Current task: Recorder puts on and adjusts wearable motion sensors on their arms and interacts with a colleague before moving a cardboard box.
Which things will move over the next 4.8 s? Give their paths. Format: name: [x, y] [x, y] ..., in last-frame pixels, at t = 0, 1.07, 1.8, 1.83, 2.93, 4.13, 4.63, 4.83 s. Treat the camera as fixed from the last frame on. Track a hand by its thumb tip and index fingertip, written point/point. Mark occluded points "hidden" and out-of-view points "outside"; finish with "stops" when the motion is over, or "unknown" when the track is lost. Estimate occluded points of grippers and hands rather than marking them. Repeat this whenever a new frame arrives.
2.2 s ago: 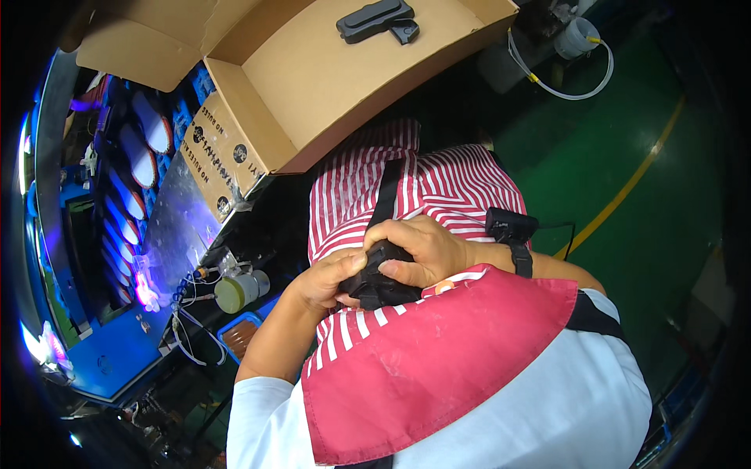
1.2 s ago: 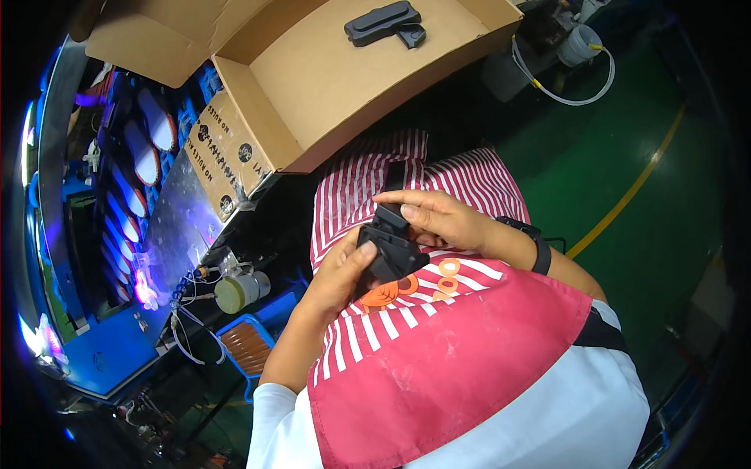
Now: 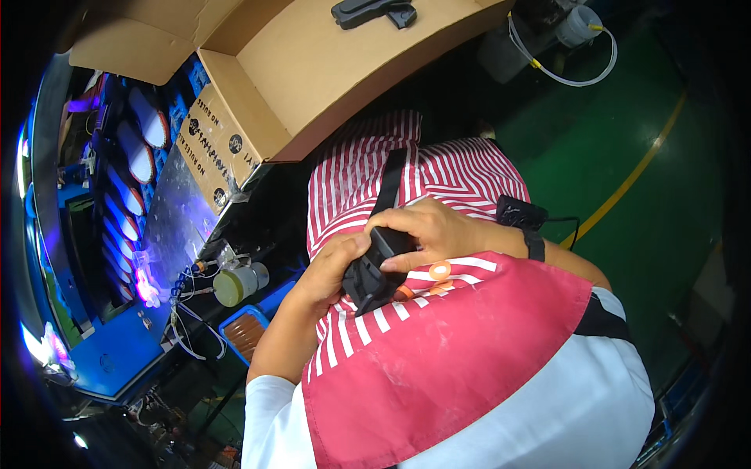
black wearable sensor with strap: [375, 270] [368, 251] [357, 238] [357, 238] [372, 257] [367, 262] stops
left hand: [361, 234]/[383, 246] [352, 212]/[382, 221] [344, 200]/[382, 226] [345, 199]/[383, 228] [347, 211]/[352, 227] [357, 254]/[357, 234] [361, 270]/[362, 244] [355, 262]/[356, 237]
right hand: [388, 266]/[371, 229] [382, 253]/[373, 206] [382, 241]/[361, 203] [381, 239]/[360, 202] [364, 226]/[355, 205] [369, 262]/[355, 230] [371, 279]/[363, 245] [368, 273]/[353, 238]

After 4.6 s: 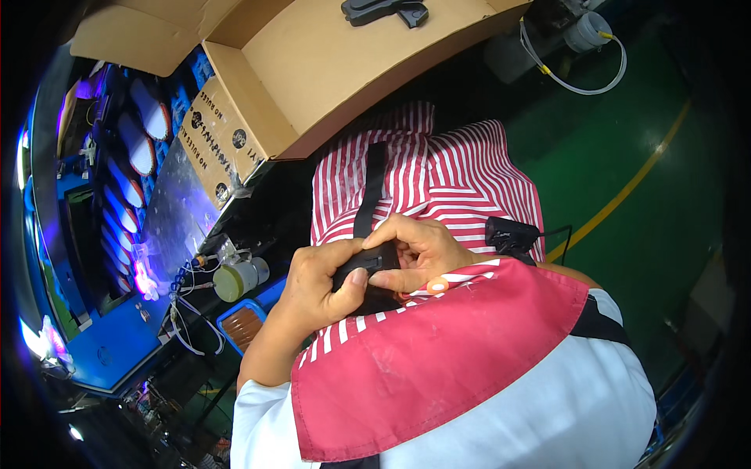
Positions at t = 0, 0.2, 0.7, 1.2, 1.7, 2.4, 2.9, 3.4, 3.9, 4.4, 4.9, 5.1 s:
black wearable sensor with strap: [371, 272] [370, 269] [364, 278] [352, 229] [368, 235] [357, 247] [359, 241] [361, 241] [358, 246] [358, 240] [361, 238] [326, 233]
left hand: [367, 274]/[367, 247] [361, 266]/[362, 240] [366, 284]/[364, 253] [366, 262]/[347, 199] [384, 262]/[361, 224] [367, 273]/[351, 232] [372, 265]/[351, 226] [371, 270]/[352, 225] [361, 279]/[345, 235] [363, 270]/[347, 224] [365, 268]/[349, 225] [327, 257]/[305, 225]
right hand: [376, 283]/[368, 248] [374, 278]/[359, 241] [382, 295]/[364, 261] [381, 254]/[365, 202] [377, 254]/[367, 221] [373, 252]/[355, 226] [372, 233]/[362, 227] [385, 227]/[366, 224] [374, 252]/[375, 240] [373, 255]/[364, 221] [372, 253]/[362, 223] [418, 209]/[414, 182]

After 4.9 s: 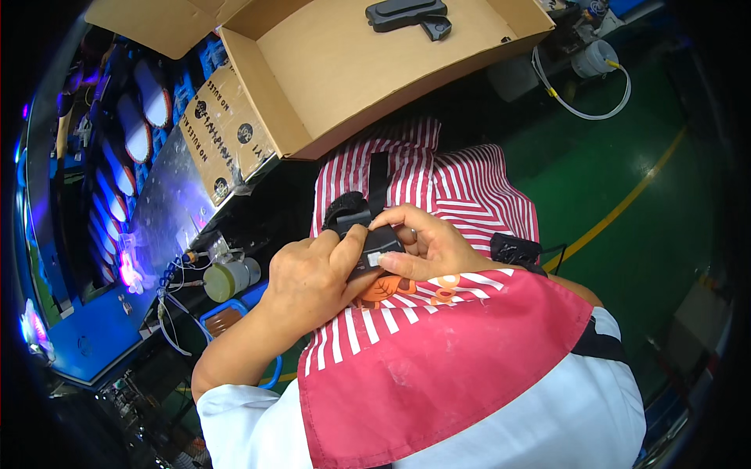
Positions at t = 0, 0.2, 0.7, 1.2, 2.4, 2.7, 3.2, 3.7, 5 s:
black wearable sensor with strap: [371, 245] [332, 238] [331, 242] [340, 240] [366, 229] [372, 237] [334, 219] [313, 236] [271, 239]
small black sensor cap: hidden [432, 212] [463, 176] outside outside stops
left hand: [372, 276]/[360, 232] [332, 263]/[312, 228] [341, 265]/[322, 230] [352, 264]/[334, 223] [310, 268]/[266, 219] [328, 254]/[313, 233] [269, 227]/[271, 220] [314, 239]/[307, 239] [260, 221]/[261, 172]
right hand: [383, 261]/[373, 231] [431, 220]/[429, 193] [476, 178]/[466, 155] outside [378, 270]/[341, 206] [394, 272]/[348, 222] [363, 223]/[352, 171] [324, 249]/[305, 220] [313, 195]/[299, 167]

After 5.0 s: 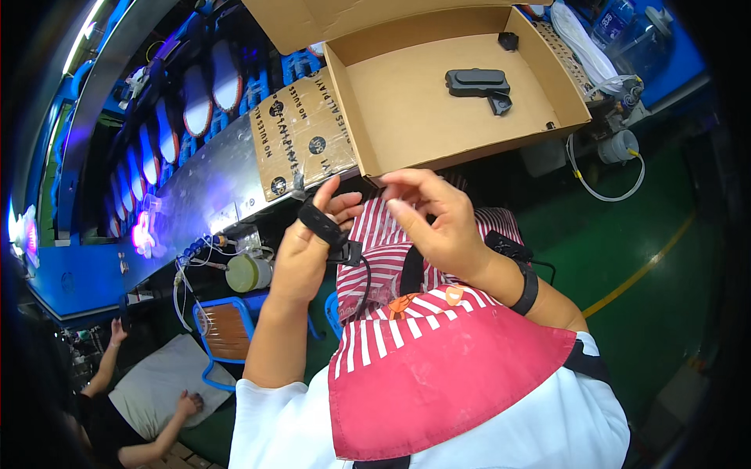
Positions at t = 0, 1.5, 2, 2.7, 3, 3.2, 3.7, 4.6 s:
black wearable sensor with strap: [337, 240] [318, 263] [271, 302] [270, 297] [247, 287] [257, 326] [280, 326] [261, 281]
left hand: [338, 221]/[340, 182] [323, 208]/[298, 191] [360, 208]/[358, 187] [289, 154]/[289, 151] [335, 148]/[332, 148] [197, 165]/[200, 163] [163, 182]/[162, 179] [295, 154]/[294, 150]
right hand: [391, 212]/[384, 186] [334, 309]/[324, 281] [299, 364]/[243, 303] [336, 347]/[332, 354] [277, 362]/[235, 343] [315, 378]/[289, 373] [339, 338]/[345, 339] [283, 292]/[257, 265]

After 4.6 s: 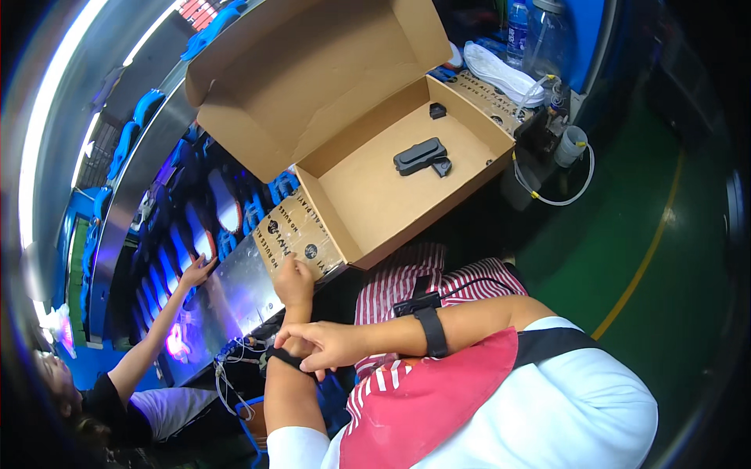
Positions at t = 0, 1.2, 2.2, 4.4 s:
brown cardboard shoebox: [385, 170] [382, 160] [407, 177] hidden
left hand: [296, 261]/[295, 258] [216, 132]/[212, 122] [332, 235]/[311, 218] unknown
right hand: [302, 362]/[280, 346] [487, 226]/[487, 215] [521, 186]/[494, 182] unknown

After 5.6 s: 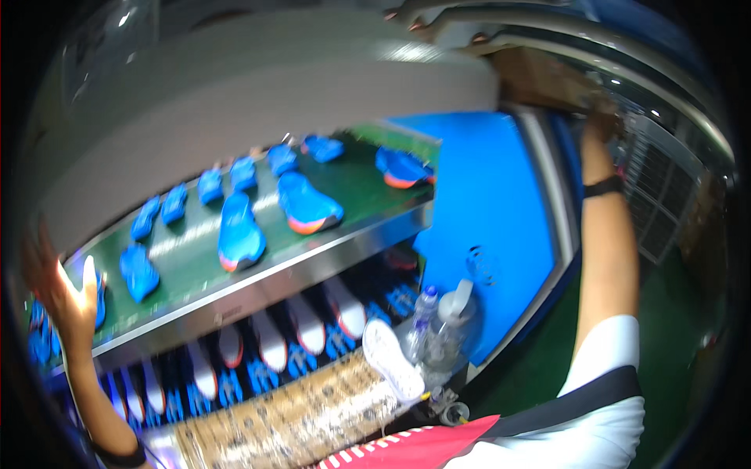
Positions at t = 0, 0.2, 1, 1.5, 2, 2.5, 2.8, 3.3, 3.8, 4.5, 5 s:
left hand: [77, 254]/[49, 219] [82, 254]/[54, 221] outside/[264, 466] unknown
right hand: [593, 90]/[603, 92] [586, 129]/[572, 117] [377, 439]/[371, 434] outside outside outside outside outside outside outside [435, 461]/[431, 457]

